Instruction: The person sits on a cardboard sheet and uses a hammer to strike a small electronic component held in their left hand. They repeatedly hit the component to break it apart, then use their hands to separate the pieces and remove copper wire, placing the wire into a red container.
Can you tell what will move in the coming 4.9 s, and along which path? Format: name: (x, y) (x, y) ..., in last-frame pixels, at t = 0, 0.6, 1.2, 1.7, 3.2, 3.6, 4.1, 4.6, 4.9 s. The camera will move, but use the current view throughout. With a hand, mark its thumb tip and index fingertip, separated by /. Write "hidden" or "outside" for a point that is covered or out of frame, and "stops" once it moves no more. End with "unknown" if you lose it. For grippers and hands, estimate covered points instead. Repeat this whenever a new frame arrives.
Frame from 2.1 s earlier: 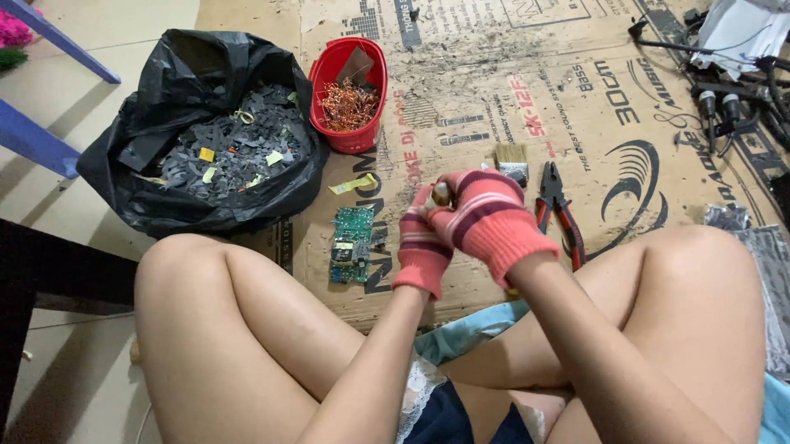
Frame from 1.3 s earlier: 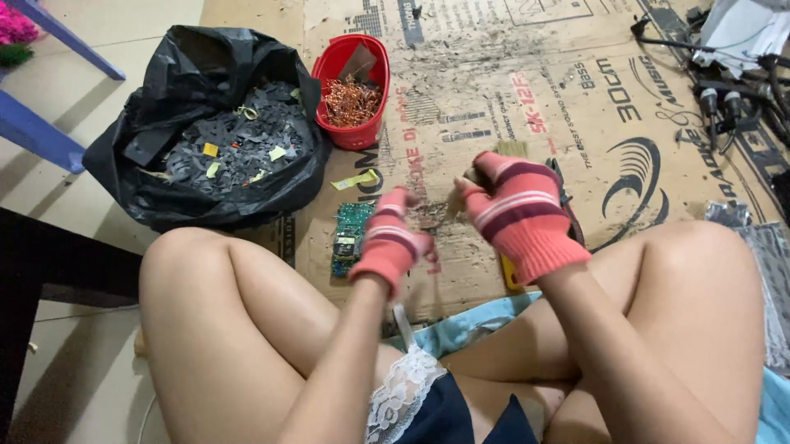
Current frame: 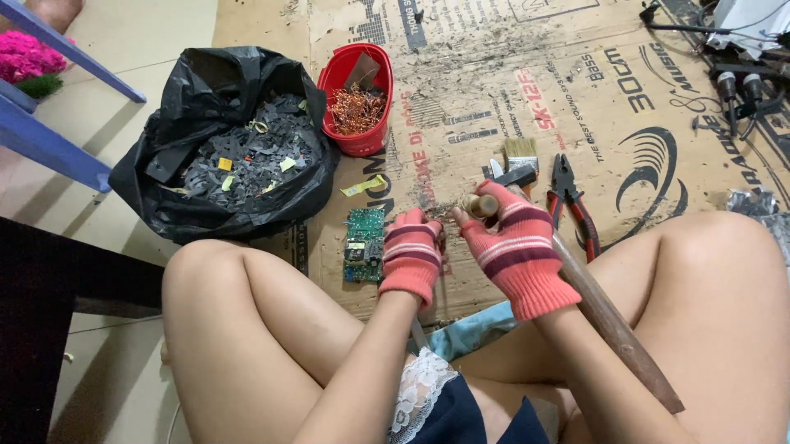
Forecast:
wooden-handled hammer: (580, 281) (580, 281) (580, 281) (580, 281) (571, 282) (573, 297) (586, 305) stops
screwdriver with wrapped amber handle: (476, 210) (483, 226) (466, 223) (451, 212) (436, 203) (434, 198) (431, 200) stops
small black electronic component: (439, 234) (447, 249) (444, 250) (435, 247) hidden (457, 250) stops
left hand: (431, 241)/(437, 232) (434, 240)/(441, 226) (433, 236)/(437, 213) (436, 236)/(434, 207) (474, 190)/(458, 211) (464, 194)/(456, 205) (464, 188)/(454, 206) (464, 192)/(454, 212) (467, 188)/(455, 212)
right hand: (460, 217)/(468, 207) (465, 231)/(476, 218) (457, 240)/(464, 230) (446, 228)/(451, 220) (521, 234)/(530, 245) (532, 227)/(530, 219) (535, 224)/(526, 200) (538, 230)/(529, 211) (541, 237)/(531, 219)

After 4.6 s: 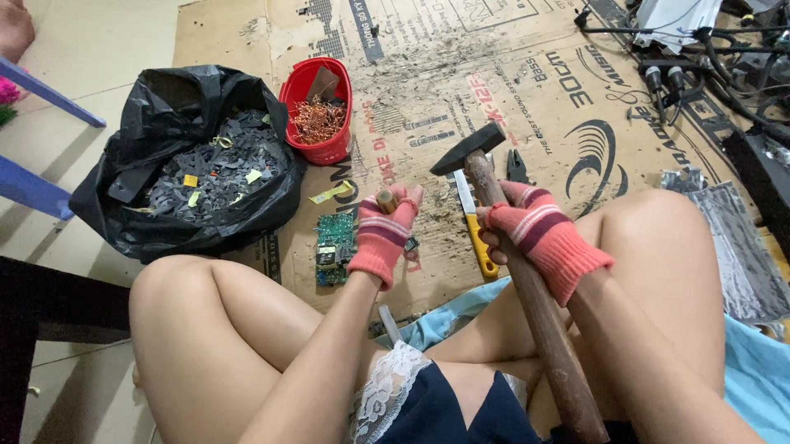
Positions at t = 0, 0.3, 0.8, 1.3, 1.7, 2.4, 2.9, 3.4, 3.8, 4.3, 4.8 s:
wooden-handled hammer: (527, 274) (527, 280) (508, 269) (503, 259) (523, 273) (519, 290) (519, 292) (519, 290) (519, 288) (513, 286) (510, 284)
screwdriver with wrapped amber handle: (386, 202) (385, 200) (389, 208) (398, 214) (360, 207) (406, 212) (410, 211) (403, 216) (404, 198) (359, 179) (369, 194)
left hand: (420, 190)/(412, 209) (421, 186)/(411, 208) (418, 188)/(417, 211) (422, 196)/(416, 217) (385, 181)/(378, 201) (418, 225)/(401, 218) (417, 241)/(399, 228) (420, 238)/(396, 218) (426, 206)/(410, 201) (390, 163)/(376, 168) (404, 181)/(388, 182)
right hand: (485, 217)/(477, 201) (490, 224)/(481, 209) (485, 218)/(481, 197) (480, 219)/(488, 188) (477, 209)/(474, 183) (482, 222)/(484, 201) stops

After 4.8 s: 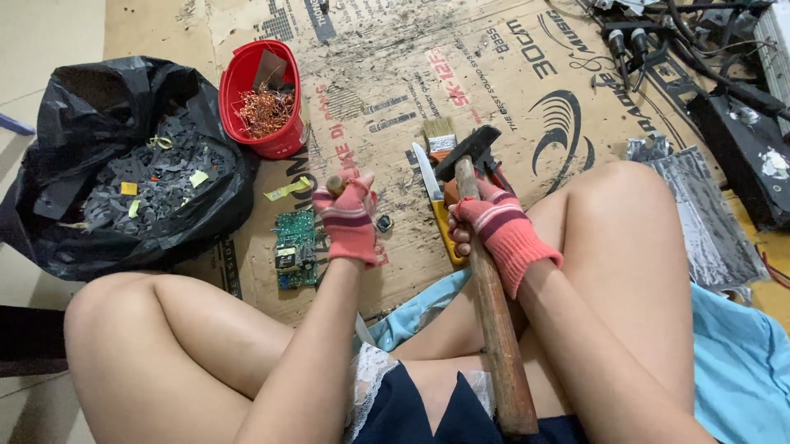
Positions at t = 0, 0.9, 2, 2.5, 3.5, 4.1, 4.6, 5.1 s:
wooden-handled hammer: (486, 276) (492, 279) (489, 278) (489, 279) (482, 280) (487, 283) (486, 284) (479, 258)
screwdriver with wrapped amber handle: (336, 189) (307, 177) (338, 187) (354, 189) (330, 192) (328, 200) (332, 203) (340, 201)
left hand: (373, 173)/(355, 174) (346, 161)/(317, 165) (373, 182)/(365, 176) (391, 180)/(378, 166) (362, 178)/(353, 176) (356, 182)/(345, 179) (361, 182)/(357, 183) (359, 169)/(359, 177)
right hand: (457, 213)/(456, 190) (464, 212)/(460, 198) (456, 212)/(458, 191) (459, 214)/(457, 196) (458, 211)/(453, 202) (460, 215)/(459, 194) (458, 215)/(460, 191) (424, 220)/(395, 173)

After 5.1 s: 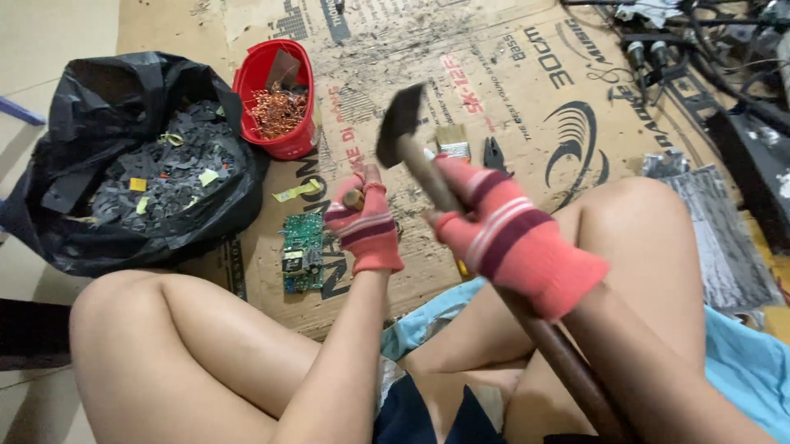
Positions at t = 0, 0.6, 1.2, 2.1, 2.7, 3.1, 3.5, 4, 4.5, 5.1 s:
wooden-handled hammer: (494, 265) (481, 240) (478, 196) (534, 263) (422, 217) (502, 283) stops
screwdriver with wrapped amber handle: (353, 201) (361, 191) (373, 194) (266, 225) (239, 238) (240, 244) (300, 182) (359, 193) stops
small black electronic component: (393, 224) (393, 224) (393, 224) (393, 224) (379, 232) (371, 236) (406, 234) (432, 229) (434, 249) (419, 241)
left hand: (373, 170)/(373, 178) (384, 168)/(382, 179) (395, 176)/(396, 191) (270, 176)/(292, 207) (237, 185)/(268, 224) (243, 187)/(251, 212) (332, 156)/(317, 157) (426, 235)/(406, 234) (432, 256)/(428, 260) (412, 247)/(416, 248)
right hand: (442, 224)/(414, 175) (394, 164)/(350, 94) (399, 153)/(384, 145) (475, 223)/(459, 178) (334, 232)/(342, 230) (372, 216)/(365, 231) (412, 236)/(405, 234) (445, 221)/(432, 226) (430, 232)/(432, 232) (412, 220)/(424, 221)

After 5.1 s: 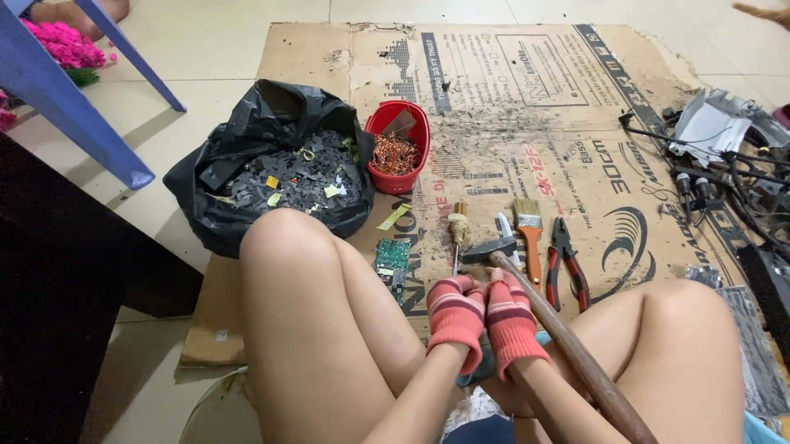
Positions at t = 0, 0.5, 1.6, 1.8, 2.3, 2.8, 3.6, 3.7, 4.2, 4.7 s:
small black electronic component: (481, 281) (461, 270) (487, 247) (483, 246) (466, 240) (467, 240) (470, 242) (471, 242) (471, 248) (470, 248)
left hand: (487, 283)/(482, 286) (448, 265)/(443, 265) (380, 196)/(354, 185) (412, 200)/(380, 185) (457, 231)/(453, 239) (463, 241)/(451, 242) (469, 234)/(466, 229) (475, 234)/(469, 229) stops
right hand: (488, 261)/(490, 266) (462, 254)/(460, 257) (483, 242)/(483, 243) (481, 238)/(478, 245) (468, 230)/(471, 237) (471, 228)/(473, 247) (477, 247)/(472, 249) (475, 245)/(471, 247) (474, 242)/(470, 245) (473, 248)/(471, 257)

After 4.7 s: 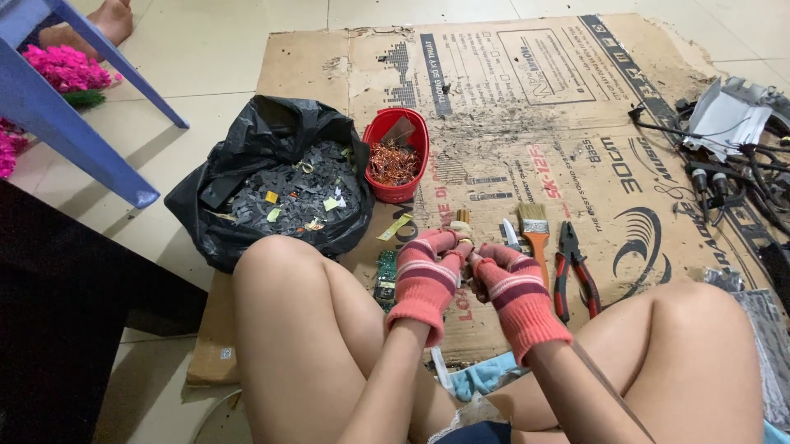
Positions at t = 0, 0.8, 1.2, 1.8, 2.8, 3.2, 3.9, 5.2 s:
small black electronic component: (470, 257) (465, 257) (489, 277) (497, 289) (495, 287) (491, 287) (489, 284) (483, 295)
left hand: (474, 246)/(467, 238) (460, 236)/(455, 238) (501, 276)/(485, 276) (488, 286)/(477, 284) (489, 278)/(480, 283) (481, 279)/(476, 279) (487, 280)/(491, 284) (475, 294)/(479, 290)
right hand: (473, 256)/(471, 265) (477, 259)/(478, 249) (500, 282)/(495, 276) (513, 292)/(509, 285) (517, 285)/(505, 284) (510, 287)/(506, 285) (497, 291)/(490, 292) (482, 306)/(489, 292)

